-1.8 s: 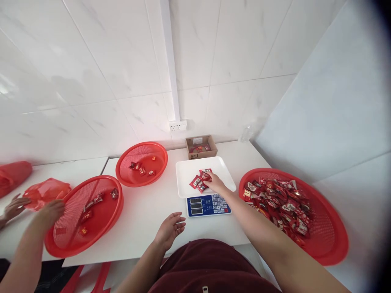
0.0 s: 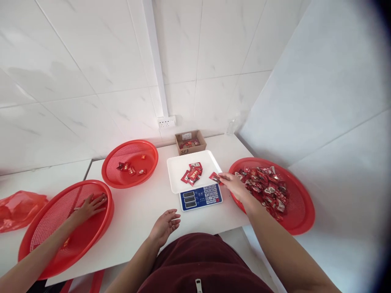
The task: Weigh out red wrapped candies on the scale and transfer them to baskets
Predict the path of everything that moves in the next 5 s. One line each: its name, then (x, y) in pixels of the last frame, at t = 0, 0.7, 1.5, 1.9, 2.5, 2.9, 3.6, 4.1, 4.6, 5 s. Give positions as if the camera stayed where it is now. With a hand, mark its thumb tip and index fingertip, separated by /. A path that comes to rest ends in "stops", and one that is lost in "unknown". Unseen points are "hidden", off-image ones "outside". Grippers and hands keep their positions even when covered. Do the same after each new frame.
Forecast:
red plastic mesh basket: (130, 164) (130, 164) (130, 164) (131, 166) (142, 188) (142, 188) (142, 193) (142, 194) (141, 196) (138, 209)
red plastic mesh basket: (67, 228) (67, 228) (67, 228) (67, 228) (67, 228) (67, 228) (67, 228) (67, 228) (67, 228) (69, 209)
red candy with dark label: (215, 177) (204, 180) stops
left hand: (176, 212)/(175, 211) (172, 217)/(172, 216) (148, 198)/(146, 192) (137, 185)/(134, 182) (118, 202)/(110, 193) (119, 200)/(106, 193) (116, 200)/(106, 190) (114, 201)/(106, 191) (112, 203)/(106, 190) (110, 200)/(104, 184)
right hand: (222, 177)/(218, 174) (236, 201)/(236, 192) stops

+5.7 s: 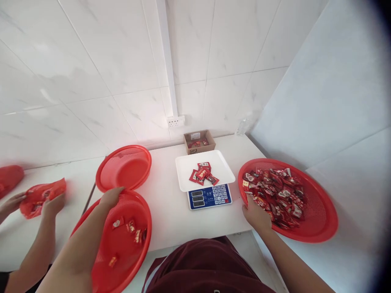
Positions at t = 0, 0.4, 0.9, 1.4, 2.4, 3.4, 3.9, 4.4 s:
red plastic mesh basket: (111, 214) (83, 222) stops
red plastic mesh basket: (127, 172) (137, 166) (140, 165) (147, 164) (147, 164) (147, 168) stops
red candy with dark label: (213, 180) (213, 180) (213, 180) (213, 180) (213, 180) (218, 177) (155, 178) (155, 178)
small red wrapped candy: (193, 176) (193, 176) (193, 176) (193, 176) (187, 172) (144, 169) stops
right hand: (246, 204)/(248, 195) (245, 203)/(247, 195) (246, 203)/(247, 194) (246, 203)/(248, 195) (244, 206)/(245, 196) (218, 177)/(216, 173) (201, 178)/(194, 175) (206, 178)/(204, 178)

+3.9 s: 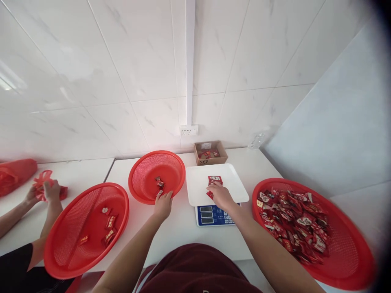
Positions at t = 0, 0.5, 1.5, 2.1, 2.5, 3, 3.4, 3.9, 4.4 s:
bunch of red wrapped candies: (215, 181) (216, 181) (213, 184) (198, 203) (195, 210) (176, 190) (165, 178) stops
left hand: (170, 198)/(172, 192) (171, 198)/(173, 192) (171, 197)/(173, 192) (199, 200)/(200, 198) (195, 206)/(198, 205) unknown
right hand: (213, 193)/(204, 188) (218, 193)/(214, 192) (214, 187)/(211, 181) (196, 194)/(192, 193) (192, 206)/(195, 194) (255, 203)/(254, 197) (262, 222)/(269, 212) (279, 220)/(282, 210) (279, 201)/(280, 197)

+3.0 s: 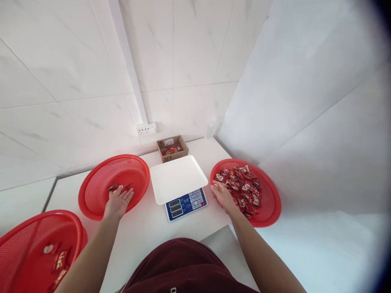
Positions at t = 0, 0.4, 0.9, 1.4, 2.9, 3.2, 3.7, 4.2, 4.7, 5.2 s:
bunch of red wrapped candies: (143, 196) (129, 186) stops
large red packet with yellow emblem: hidden hidden hidden (222, 177) (176, 175) stops
red packet with white lettering: hidden hidden hidden (228, 185) (180, 186) stops
small red wrapped candy: hidden hidden hidden hidden (189, 182) (204, 181) (224, 194) hidden hidden hidden
right hand: (211, 187)/(211, 181) (221, 200)/(225, 190) (230, 194)/(232, 185) (227, 180)/(228, 176) (186, 186)/(183, 177) (203, 175)/(204, 167) (225, 195)/(224, 188) (232, 195)/(235, 188) (233, 199)/(233, 189) (237, 188)/(240, 189)

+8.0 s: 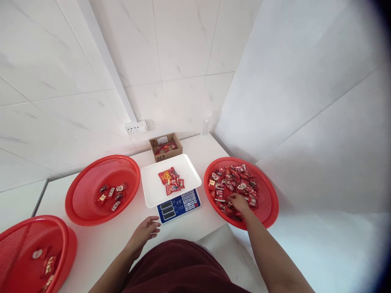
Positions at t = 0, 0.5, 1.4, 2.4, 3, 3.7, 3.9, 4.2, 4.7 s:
red packet with white lettering: (172, 188) (172, 188) (172, 188) (172, 188) (172, 189) (184, 180) (189, 179) (219, 179) hidden
small red wrapped candy: hidden hidden (222, 191) (221, 188) (183, 179) (178, 188) stops
left hand: (160, 220)/(160, 219) (166, 219)/(164, 219) (187, 222)/(184, 220) (163, 230)/(162, 226) stops
right hand: (230, 197)/(228, 198) (226, 192)/(226, 190) (222, 193)/(221, 192) (214, 187)/(216, 187) (176, 192)/(171, 185) (180, 184)/(183, 178) (184, 182)/(187, 178) (214, 181)/(218, 180) (232, 196)/(234, 195)

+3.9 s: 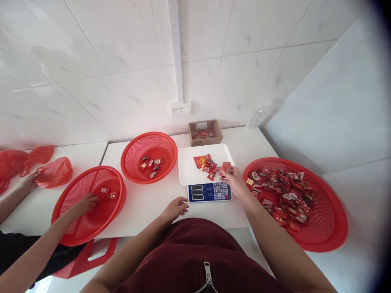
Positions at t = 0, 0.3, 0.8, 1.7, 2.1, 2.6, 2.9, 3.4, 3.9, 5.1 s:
red packet with white lettering: (227, 168) (266, 178) hidden hidden hidden hidden hidden hidden hidden hidden
red and white wrapped candy: hidden hidden (282, 205) (285, 206) (255, 176) (207, 164) (220, 163) hidden hidden hidden
right hand: (222, 170)/(225, 167) (258, 178)/(263, 178) (273, 200)/(276, 200) (273, 205)/(276, 203) (252, 178)/(250, 176) (205, 169)/(202, 167) (214, 163)/(215, 159) (285, 202)/(295, 194) (286, 198)/(289, 194) unknown

